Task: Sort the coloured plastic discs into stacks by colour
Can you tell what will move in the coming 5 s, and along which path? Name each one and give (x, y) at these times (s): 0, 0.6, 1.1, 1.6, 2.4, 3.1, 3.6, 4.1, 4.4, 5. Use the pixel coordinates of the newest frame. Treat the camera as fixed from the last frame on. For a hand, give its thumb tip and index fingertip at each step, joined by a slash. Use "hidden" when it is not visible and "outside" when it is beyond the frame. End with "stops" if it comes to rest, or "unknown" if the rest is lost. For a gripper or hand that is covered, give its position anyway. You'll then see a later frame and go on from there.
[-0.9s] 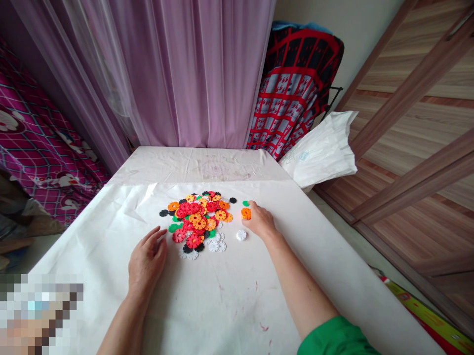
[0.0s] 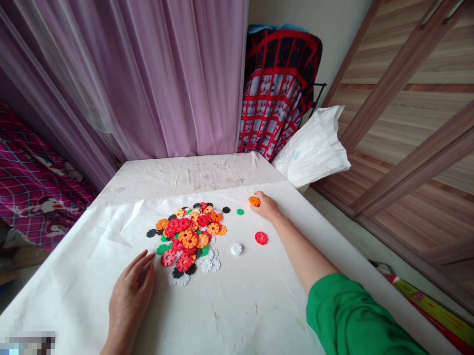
stack of orange discs: (255, 201) (250, 199) (253, 200) (258, 196) (263, 198) (263, 199) (263, 199) (263, 199) (263, 198) (268, 199)
right hand: (252, 205)/(255, 194) (245, 202)/(250, 192) (249, 206)/(251, 195) (255, 199)/(258, 190) (260, 200)/(265, 192) (273, 214)/(272, 205) (273, 230)/(267, 225) (265, 211)/(272, 200) (259, 201)/(268, 190) (264, 200)/(273, 190)

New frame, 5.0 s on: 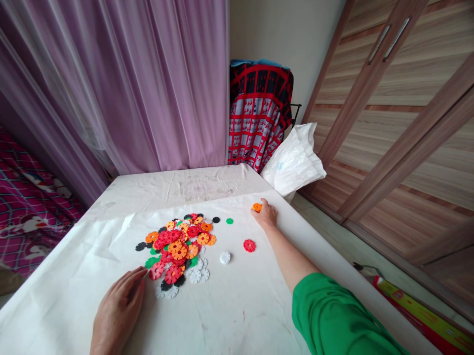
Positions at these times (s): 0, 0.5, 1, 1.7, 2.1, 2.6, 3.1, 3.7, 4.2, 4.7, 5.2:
stack of red discs: (250, 246) (250, 246) (250, 246) (250, 246) (250, 246) (250, 246) (248, 246) (248, 246) (248, 246) (243, 241) (235, 233)
right hand: (253, 209)/(261, 200) (263, 219)/(263, 206) (259, 215)/(262, 202) (257, 214)/(253, 199) (257, 214)/(254, 200) (265, 211)/(267, 202) (244, 248)/(241, 240) (225, 256)/(220, 245) (252, 234)/(248, 231) (242, 243)/(240, 237) (236, 235)/(232, 230)

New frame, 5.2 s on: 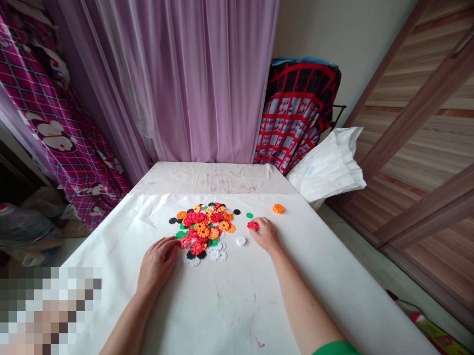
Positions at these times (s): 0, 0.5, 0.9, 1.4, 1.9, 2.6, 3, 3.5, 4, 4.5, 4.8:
white plastic disc: hidden hidden hidden (223, 245) (222, 245) (243, 238) (242, 239) hidden hidden hidden hidden
white plastic disc: hidden hidden hidden hidden hidden hidden hidden (231, 238) (230, 238) (243, 237) (243, 238)
left hand: (174, 247)/(179, 243) (173, 232)/(178, 228) (159, 231)/(164, 227) (162, 232)/(166, 229) stops
right hand: (254, 229)/(250, 223) (255, 226)/(253, 226) (258, 225)/(254, 226) (224, 243)/(223, 243) (220, 247)/(219, 242) (247, 240)/(243, 233) (246, 241)/(241, 234) (233, 242)/(229, 236) (233, 241)/(228, 234) (247, 238)/(242, 236) (245, 240)/(241, 238)

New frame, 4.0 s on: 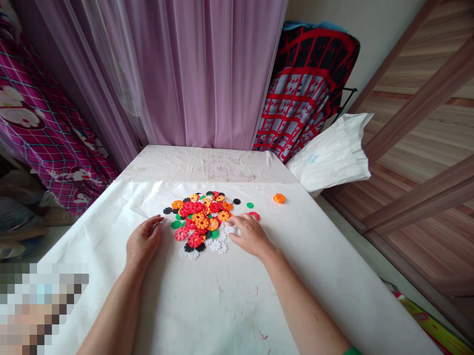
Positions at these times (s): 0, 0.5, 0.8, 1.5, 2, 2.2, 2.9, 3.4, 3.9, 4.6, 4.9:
white plastic disc: (230, 229) (243, 228) (243, 229) hidden hidden hidden hidden hidden hidden hidden hidden
red plastic disc: hidden hidden hidden hidden hidden hidden (200, 205) (261, 209) (254, 215) (253, 214) hidden
right hand: (233, 232)/(228, 225) (248, 229)/(242, 227) (246, 231)/(242, 229) (236, 224)/(231, 224) (192, 224)/(191, 218) (204, 221)/(201, 219) (198, 211)/(197, 201) (261, 215)/(261, 206) (256, 220)/(254, 212) (253, 213)/(250, 209) (223, 211)/(221, 205)

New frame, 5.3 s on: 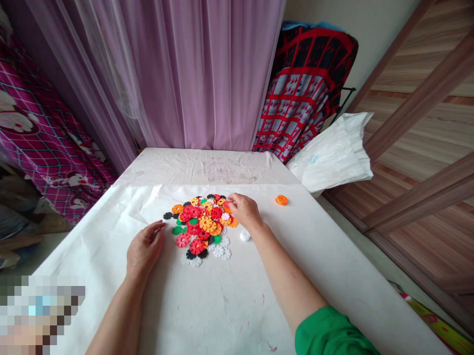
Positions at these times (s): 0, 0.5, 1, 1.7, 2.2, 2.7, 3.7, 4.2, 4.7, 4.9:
red plastic disc: (230, 206) (258, 215) (255, 217) hidden hidden hidden hidden hidden hidden hidden
red plastic disc: (216, 213) (216, 213) (216, 213) (217, 213) (222, 207) (263, 214) (256, 216) hidden hidden hidden
white plastic disc: (225, 216) (225, 216) (225, 216) (225, 216) (225, 216) (225, 216) (225, 216) (225, 216) (226, 221) (234, 224)
right hand: (232, 204)/(226, 201) (262, 213)/(261, 214) (257, 218)/(258, 214) (223, 218)/(217, 209) (222, 213)/(218, 203) (262, 219)/(260, 209) (257, 220)/(254, 212) (225, 220)/(222, 214) (225, 224)/(223, 220) (231, 227)/(228, 219)

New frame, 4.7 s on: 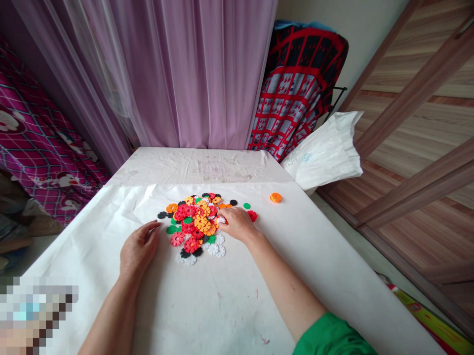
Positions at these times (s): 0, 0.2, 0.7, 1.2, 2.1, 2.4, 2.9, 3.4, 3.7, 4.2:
white plastic disc: (221, 220) (229, 222) (244, 226) (240, 230) stops
light orange plastic disc: hidden hidden (220, 223) (220, 223) (220, 223) (236, 216) (263, 223) stops
right hand: (220, 222)/(218, 219) (226, 225)/(223, 217) (244, 231)/(238, 219) (242, 235)/(235, 223) (221, 229)/(218, 221) (236, 220)/(234, 210) (265, 228)/(262, 220) (257, 218)/(254, 216) (225, 221)/(225, 216) (227, 218)/(230, 210)

